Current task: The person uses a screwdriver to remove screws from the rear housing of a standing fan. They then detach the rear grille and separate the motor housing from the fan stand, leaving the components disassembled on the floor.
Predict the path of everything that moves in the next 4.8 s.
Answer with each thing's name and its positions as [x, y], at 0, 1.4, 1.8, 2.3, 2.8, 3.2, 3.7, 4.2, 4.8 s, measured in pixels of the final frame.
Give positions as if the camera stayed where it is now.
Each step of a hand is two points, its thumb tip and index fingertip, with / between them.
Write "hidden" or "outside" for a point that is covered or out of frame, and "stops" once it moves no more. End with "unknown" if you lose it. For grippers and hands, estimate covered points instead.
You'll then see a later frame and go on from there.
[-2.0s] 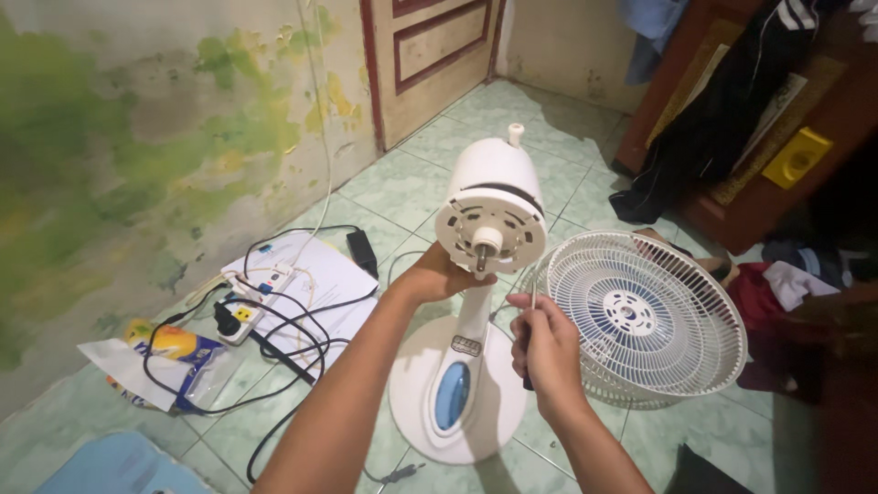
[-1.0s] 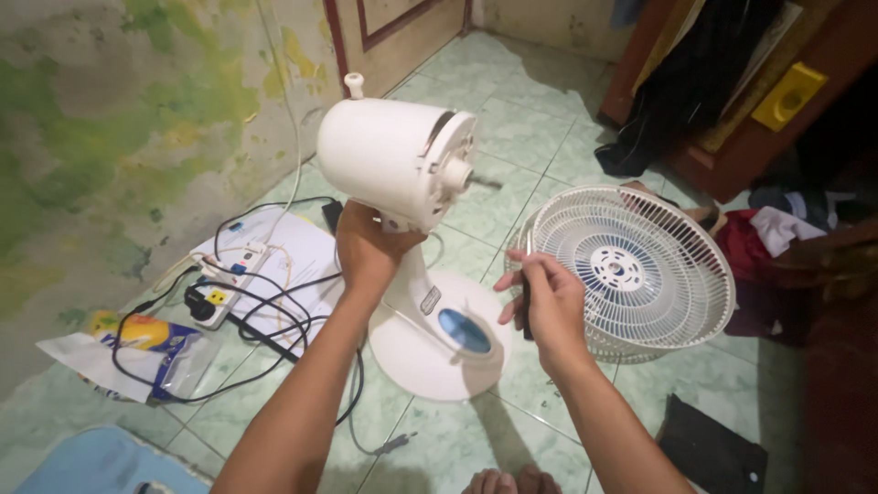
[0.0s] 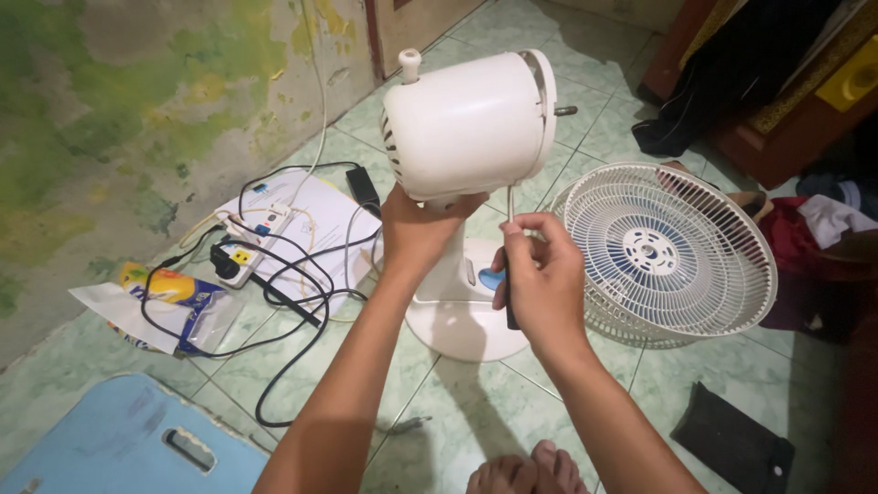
black-handled screwdriver: [512, 261] [499, 231] [480, 226] [532, 232] [487, 230] [487, 243] [475, 236] [528, 241] [496, 236]
left hand: [483, 197]/[450, 184] [480, 199]/[439, 158] [470, 200]/[434, 157] [483, 200]/[432, 149] [479, 200]/[435, 160] [480, 200]/[434, 153] [481, 207]/[422, 157] [481, 212]/[421, 155] [482, 213]/[432, 165]
right hand: [507, 228]/[503, 231] [512, 189]/[516, 205] [508, 185]/[506, 202] [530, 177]/[532, 193] [508, 186]/[510, 203] [499, 193]/[506, 209] [503, 189]/[501, 201] [528, 175]/[526, 202] [520, 191]/[510, 201]

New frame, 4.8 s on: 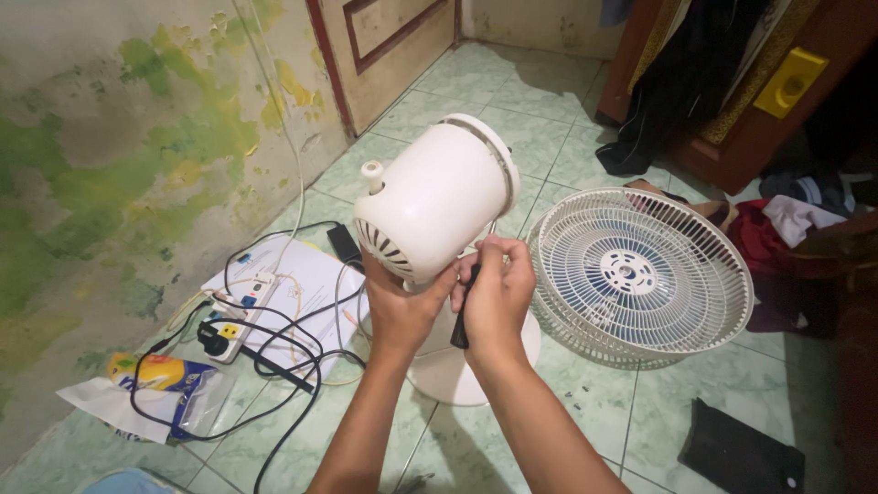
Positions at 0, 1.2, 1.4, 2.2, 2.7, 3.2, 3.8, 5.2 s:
white fan body with motor and stand: [429, 269] [429, 267] [429, 267] [431, 265] [430, 270] [427, 275] [399, 259] [446, 251]
black-handled screwdriver: [473, 283] [477, 273] [479, 269] [533, 253] [555, 266] [575, 276] [585, 297] [550, 244]
round white motor cover plate: [492, 158] [491, 154] [496, 150] [511, 141] [522, 152] [537, 154] [473, 154] [460, 222]
left hand: [457, 263]/[403, 224] [456, 264]/[405, 220] [457, 268]/[404, 221] [457, 264]/[401, 219] [453, 276]/[407, 233] [453, 285]/[408, 249] [424, 279]/[396, 249] [443, 265]/[429, 257]
right hand: [490, 237]/[482, 248] [494, 225]/[483, 240] [496, 220]/[485, 237] [497, 205]/[498, 225] [513, 226]/[505, 225] [516, 229]/[507, 208] [532, 266]/[526, 262] [510, 181]/[505, 181]

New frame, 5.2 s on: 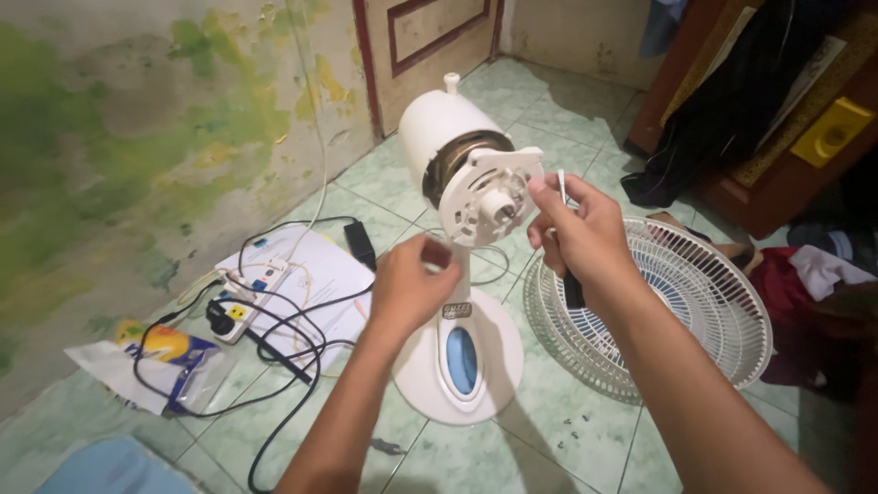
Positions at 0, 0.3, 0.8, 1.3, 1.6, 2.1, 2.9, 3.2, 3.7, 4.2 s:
black-handled screwdriver: [568, 247] [576, 279] [724, 254] [751, 355] [777, 367] [784, 384] [779, 441] [779, 441] hidden hidden
round white motor cover plate: [494, 199] [525, 221] [696, 307] [662, 300] [722, 314] [722, 314] [722, 314] [722, 314] hidden hidden
white tissue sheet: [119, 375] [119, 375] [119, 375] [119, 375] [119, 375] [119, 375] [119, 375] [119, 375] [159, 392] [120, 356]
left hand: [458, 263]/[445, 255] [466, 245]/[462, 243] [576, 320]/[581, 322] [604, 319]/[605, 326] [611, 328]/[602, 306] [707, 363]/[714, 344] [587, 439]/[591, 430] [507, 431]/[495, 430] [181, 398]/[179, 370] [164, 350]/[163, 354]
right hand: [534, 186]/[529, 186] [540, 214]/[535, 224] [676, 204]/[668, 226] [708, 364]/[708, 370] [727, 377]/[726, 372] [738, 351]/[735, 356] [681, 488]/[699, 476] [537, 420]/[535, 411] [335, 405]/[340, 379] [221, 397]/[223, 341]

